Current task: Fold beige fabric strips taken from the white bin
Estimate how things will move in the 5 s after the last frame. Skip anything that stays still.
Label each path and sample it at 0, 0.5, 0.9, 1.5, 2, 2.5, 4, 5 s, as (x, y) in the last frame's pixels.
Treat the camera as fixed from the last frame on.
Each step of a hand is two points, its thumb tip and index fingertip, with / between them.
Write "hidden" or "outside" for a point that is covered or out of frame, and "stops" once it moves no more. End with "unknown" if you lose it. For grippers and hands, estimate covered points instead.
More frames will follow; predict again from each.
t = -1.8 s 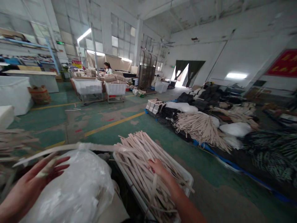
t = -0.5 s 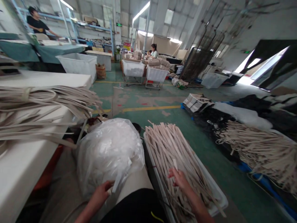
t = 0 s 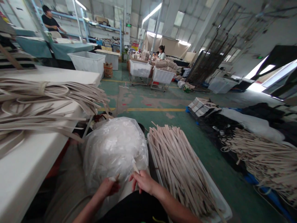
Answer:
beige fabric strip: (137, 172) (136, 169) (136, 168) (119, 152) (115, 151) (113, 160) (115, 181) (106, 175)
clear plastic sleeve: (116, 178) (117, 181) (114, 183) (106, 184) (106, 191) (106, 194) (90, 170) (81, 170)
left hand: (121, 173)/(120, 184) (120, 179)/(117, 178) (119, 180)/(119, 189) (112, 200)/(111, 207) (106, 179)/(110, 186) (114, 183)/(112, 186) (99, 171)/(103, 168) (100, 170)/(105, 171)
right hand: (132, 171)/(129, 181) (131, 168)/(128, 178) (130, 168)/(128, 179) (108, 156)/(106, 163) (106, 155)/(102, 164) (107, 166)/(109, 169) (103, 190)/(108, 202) (110, 176)/(107, 165)

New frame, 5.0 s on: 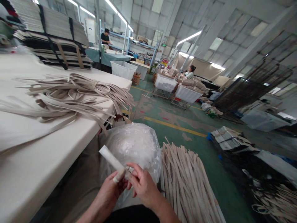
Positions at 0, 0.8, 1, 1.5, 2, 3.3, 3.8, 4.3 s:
beige fabric strip: (126, 174) (124, 171) (124, 170) (127, 171) (132, 172) (141, 185) (164, 188) (138, 189)
clear plastic sleeve: (112, 160) (108, 157) (106, 157) (111, 161) (113, 160) (127, 175) (124, 172) (135, 178)
left hand: (122, 167)/(125, 169) (115, 164)/(123, 163) (116, 166)/(124, 166) (118, 165)/(126, 164) (120, 164)/(126, 164) (115, 156)/(119, 155) (128, 167)/(132, 167) (135, 172)/(133, 168)
right hand: (131, 176)/(128, 165) (129, 171)/(127, 157) unknown

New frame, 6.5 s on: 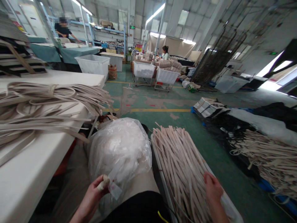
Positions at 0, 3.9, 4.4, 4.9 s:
bunch of beige fabric strips: (35, 127) (64, 138) (100, 158) (136, 179)
right hand: (206, 171)/(203, 171) (50, 142)/(45, 138) unknown

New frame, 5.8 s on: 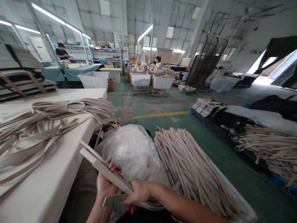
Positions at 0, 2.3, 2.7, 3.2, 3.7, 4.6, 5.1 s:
bunch of beige fabric strips: (123, 185) (140, 175) (136, 178) (134, 176) (135, 173) (131, 166) (131, 167)
clear plastic sleeve: hidden (116, 173) (113, 172) (118, 171) (114, 166) (119, 173) (111, 169)
left hand: (109, 164)/(109, 160) (118, 168)/(118, 169) (117, 171)/(116, 171) (124, 175)/(122, 174) (121, 173)/(120, 175) (121, 174)/(121, 175) (116, 174)/(115, 172)
right hand: (125, 208)/(125, 205) (130, 183)/(132, 191) (132, 188)/(130, 191) (131, 190)/(127, 191) (132, 183)/(127, 180) (127, 178)/(124, 171) (126, 177)/(122, 170)

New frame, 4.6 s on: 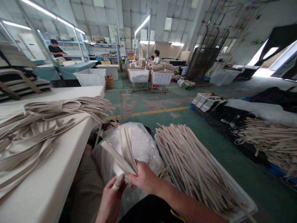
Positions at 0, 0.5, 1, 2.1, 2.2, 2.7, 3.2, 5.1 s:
bunch of beige fabric strips: (131, 167) (131, 168) (124, 165) (123, 170) (124, 169) (123, 168) (125, 169) (187, 155)
clear plastic sleeve: (119, 175) (110, 171) (114, 174) (98, 174) (96, 173) (104, 171) (97, 173) (113, 165)
left hand: (120, 177)/(121, 177) (115, 176)/(114, 173) (118, 179)/(119, 176) (108, 177)/(109, 174) (110, 178)/(111, 176) (113, 176)/(114, 174) (107, 174)/(107, 171) (102, 160)/(104, 153)
right hand: (127, 180)/(124, 172) (126, 179)/(121, 172) (123, 176)/(117, 171) (121, 182)/(115, 176) (122, 181)/(116, 174) (121, 180)/(117, 173) (123, 183)/(117, 175) (181, 147)/(179, 153)

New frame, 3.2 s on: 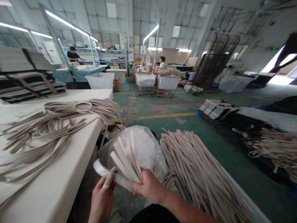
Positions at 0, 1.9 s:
bunch of beige fabric strips: (132, 172) (197, 163)
clear plastic sleeve: (106, 173) (119, 166)
left hand: (115, 175)/(115, 172) (110, 160)/(111, 154)
right hand: (130, 186)/(125, 177) (190, 154)/(188, 160)

